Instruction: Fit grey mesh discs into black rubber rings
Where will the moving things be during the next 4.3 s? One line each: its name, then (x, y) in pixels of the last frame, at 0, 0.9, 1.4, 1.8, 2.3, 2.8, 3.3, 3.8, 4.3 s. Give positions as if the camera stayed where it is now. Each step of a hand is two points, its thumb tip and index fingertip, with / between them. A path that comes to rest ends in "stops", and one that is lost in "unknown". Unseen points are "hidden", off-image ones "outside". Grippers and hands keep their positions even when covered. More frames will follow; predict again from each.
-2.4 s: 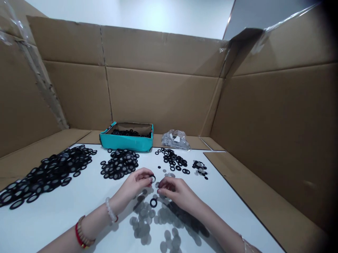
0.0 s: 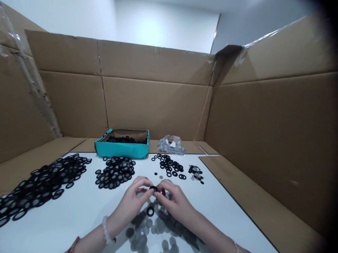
left hand: (154, 188)/(155, 189) (154, 191)/(152, 194) (155, 192)/(155, 195) (155, 190)/(153, 197) (154, 190)/(153, 197) (154, 187)/(154, 197) (149, 190)/(157, 183) (154, 190)/(155, 193) (155, 192)/(154, 198)

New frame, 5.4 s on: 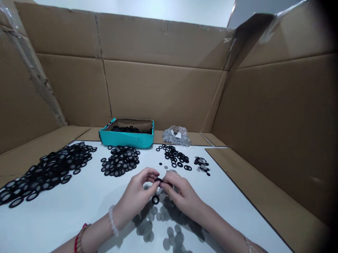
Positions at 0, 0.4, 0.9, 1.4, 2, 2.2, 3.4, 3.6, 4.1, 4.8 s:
black rubber ring: (159, 181) (160, 182) (159, 178) (159, 182) (137, 153) hidden hidden hidden hidden hidden
black rubber ring: hidden hidden hidden hidden hidden hidden (166, 180) (165, 178) (158, 174) (161, 178)
grey mesh disc: hidden hidden hidden hidden hidden hidden (168, 176) (167, 177) (162, 177) (161, 179)
left hand: (159, 181)/(160, 176) (160, 183)/(160, 180) (157, 173)/(161, 175) (161, 182)/(158, 176) (138, 157)/(139, 158) (134, 147)/(136, 144) (167, 177)/(168, 181) (169, 176)/(167, 178) (166, 177)/(162, 173) (160, 176)/(161, 175)
right hand: (162, 183)/(167, 193) (160, 185)/(169, 194) (164, 176)/(168, 188) (162, 181)/(167, 191) (166, 201)/(165, 194) (178, 204)/(171, 199) (169, 170)/(169, 170) (167, 173)/(169, 171) (163, 179)/(163, 174) (164, 175)/(166, 180)

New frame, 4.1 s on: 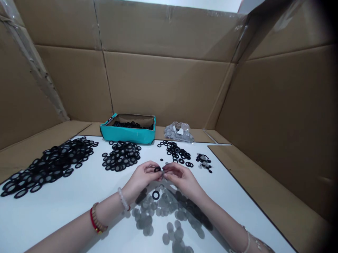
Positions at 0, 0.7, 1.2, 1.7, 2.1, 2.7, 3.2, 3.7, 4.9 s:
black rubber ring: (158, 170) (161, 174) (162, 174) (163, 175) (165, 176) (161, 172) (163, 174) (161, 175) (164, 177)
left hand: (167, 173)/(162, 169) (161, 172)/(161, 171) (161, 172)/(161, 170) (166, 174)/(166, 172) (165, 175)/(167, 173) (163, 175)/(165, 171) (164, 175)/(160, 168) (162, 176)/(165, 170) (159, 175)/(166, 172)
right hand: (164, 175)/(164, 170) (165, 171)/(167, 176) (165, 171)/(164, 174) (164, 175)/(168, 182) (164, 179)/(168, 185) (165, 173)/(162, 176) (165, 173)/(172, 179) (164, 179)/(167, 182) (168, 179)/(174, 185)

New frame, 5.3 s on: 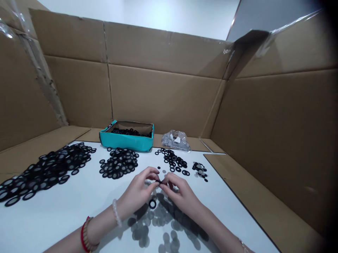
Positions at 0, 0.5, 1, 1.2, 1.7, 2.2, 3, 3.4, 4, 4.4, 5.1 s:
black rubber ring: (160, 183) (159, 178) (163, 184) (163, 184) (159, 183) (159, 184) (165, 176) (162, 180) (162, 183) (162, 184) (158, 181)
grey mesh disc: hidden hidden hidden hidden hidden hidden (165, 176) (162, 180) (162, 182) (162, 184) (158, 181)
left hand: (157, 181)/(161, 174) (160, 178)/(158, 172) (165, 186)/(162, 180) (164, 186)/(161, 180) (161, 182)/(165, 177) (160, 183)/(164, 180) (161, 174)/(165, 172) (158, 178)/(164, 179) (163, 180)/(163, 176) (163, 180)/(164, 179) (160, 179)/(160, 178)
right hand: (163, 185)/(166, 190) (162, 182)/(163, 184) (167, 187)/(173, 190) (168, 187)/(174, 191) (161, 185)/(165, 191) (162, 186)/(166, 194) (170, 176)/(169, 184) (166, 179)/(167, 183) (162, 185)/(170, 194) (164, 184)/(171, 195) (161, 180)/(163, 184)

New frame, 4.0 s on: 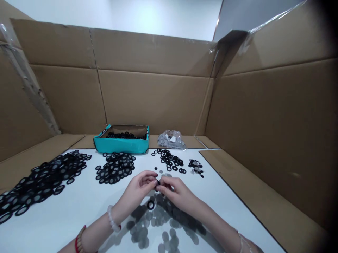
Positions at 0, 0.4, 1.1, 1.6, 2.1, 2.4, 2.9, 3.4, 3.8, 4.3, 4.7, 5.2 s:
black rubber ring: (157, 183) (157, 184) (154, 182) (154, 182) (132, 161) hidden hidden hidden hidden hidden hidden hidden
grey mesh disc: (157, 183) (157, 184) (154, 182) (154, 182) (132, 161) hidden hidden hidden hidden hidden hidden hidden
black rubber ring: hidden hidden hidden hidden hidden hidden hidden (160, 158) (156, 181) (154, 180) (153, 184) (154, 185)
grey mesh disc: hidden hidden hidden hidden hidden hidden hidden (163, 179) (160, 176) (156, 180) (154, 185) (154, 187)
left hand: (158, 181)/(159, 177) (158, 181)/(159, 180) (155, 180)/(156, 179) (154, 179)/(154, 178) (132, 160)/(134, 160) (121, 159)/(124, 157) (173, 164)/(172, 162) (164, 158)/(166, 157) (157, 178)/(162, 178) (158, 181)/(159, 178) (154, 183)/(157, 179) (156, 188)/(156, 181)
right hand: (157, 186)/(166, 193) (159, 185)/(167, 195) (156, 180)/(159, 184) (156, 181)/(159, 187) (159, 179)/(157, 182) (156, 211)/(151, 197) (161, 204)/(152, 200) (165, 180)/(160, 175) (161, 175)/(159, 174) (156, 180)/(160, 181) (160, 188)/(159, 191) (155, 185)/(163, 190)

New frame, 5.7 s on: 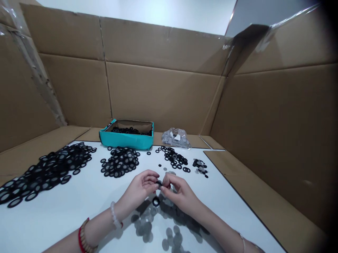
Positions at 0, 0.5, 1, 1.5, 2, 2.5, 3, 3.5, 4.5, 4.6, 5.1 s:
left hand: (162, 186)/(160, 178) (161, 181)/(160, 175) (160, 185)/(163, 180) (161, 182)/(161, 175) (163, 183)/(161, 186) (160, 183)/(161, 186) (163, 183)/(161, 187) (163, 184)/(163, 190) (164, 184)/(163, 185) (164, 185)/(163, 187) (163, 185)/(163, 191)

